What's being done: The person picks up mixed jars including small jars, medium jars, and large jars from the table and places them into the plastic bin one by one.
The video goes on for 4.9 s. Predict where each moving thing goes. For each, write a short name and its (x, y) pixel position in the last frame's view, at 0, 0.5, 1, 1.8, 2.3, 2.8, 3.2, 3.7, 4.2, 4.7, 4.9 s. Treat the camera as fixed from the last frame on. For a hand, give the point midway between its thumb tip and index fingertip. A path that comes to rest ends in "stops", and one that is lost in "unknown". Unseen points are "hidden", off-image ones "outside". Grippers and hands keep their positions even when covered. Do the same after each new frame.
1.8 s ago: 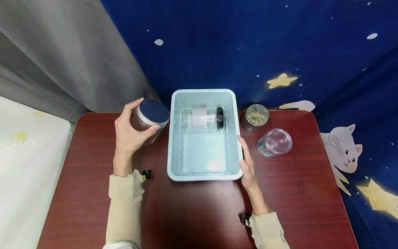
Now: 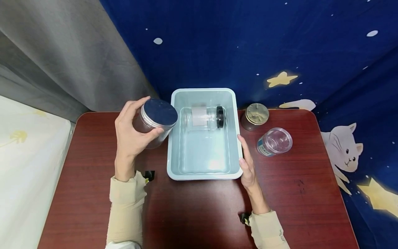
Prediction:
clear jar with silver lid: (154, 122) (164, 125) (174, 125) (186, 130) (190, 134) (195, 140) (197, 143) (199, 146) stops
left hand: (153, 111) (162, 115) (172, 116) (189, 128) (196, 132) (203, 139) (206, 141) (209, 146) stops

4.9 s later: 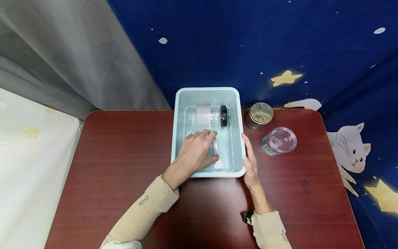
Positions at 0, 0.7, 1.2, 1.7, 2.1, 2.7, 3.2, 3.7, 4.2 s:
clear jar with silver lid: (202, 146) (203, 151) (203, 152) (204, 155) (204, 152) (202, 143) stops
left hand: (213, 147) (215, 151) (215, 152) (215, 149) (215, 149) (209, 145) (206, 146) (201, 145) (195, 143)

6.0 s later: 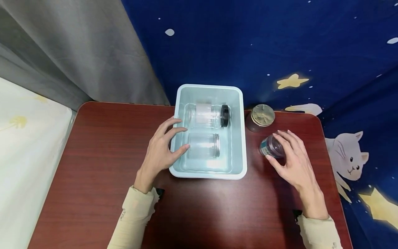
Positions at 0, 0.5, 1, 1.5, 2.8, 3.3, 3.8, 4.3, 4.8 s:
left hand: (184, 138) (182, 136) (181, 133) (179, 131) stops
right hand: (268, 146) (271, 146) (274, 146) (278, 142) (278, 145) (277, 145) (274, 142) (276, 143) (279, 142)

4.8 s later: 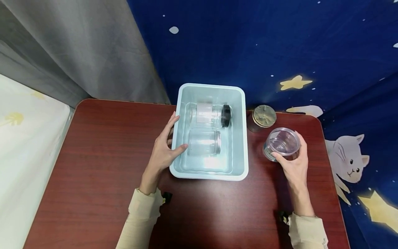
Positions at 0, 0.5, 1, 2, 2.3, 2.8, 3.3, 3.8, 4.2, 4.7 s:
clear jar with blue label: (281, 145) (278, 143) (276, 144) (269, 138) (266, 135) (262, 128) (252, 125) (245, 122) (237, 118) (233, 117)
right hand: (281, 143) (277, 141) (273, 143) (264, 137) (262, 135) (257, 129) (244, 126) (235, 121) (225, 118) (218, 117)

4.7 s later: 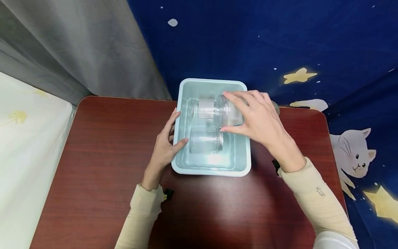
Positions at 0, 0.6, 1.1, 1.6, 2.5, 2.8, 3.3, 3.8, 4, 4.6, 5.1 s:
clear jar with blue label: (234, 113) (222, 117) (220, 118) (218, 118) (213, 125) (213, 129) stops
right hand: (220, 113) (206, 118) (201, 117) (198, 118) (194, 122) (195, 122) (196, 122) (200, 121) (203, 121) (208, 119) (219, 116)

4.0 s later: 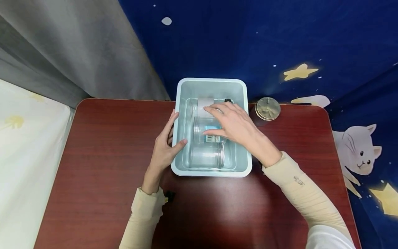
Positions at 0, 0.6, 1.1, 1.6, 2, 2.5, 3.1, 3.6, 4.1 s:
right hand: (201, 121) (207, 119) (218, 116) (226, 114) (229, 112) (240, 110) (247, 109) (253, 110) (255, 111)

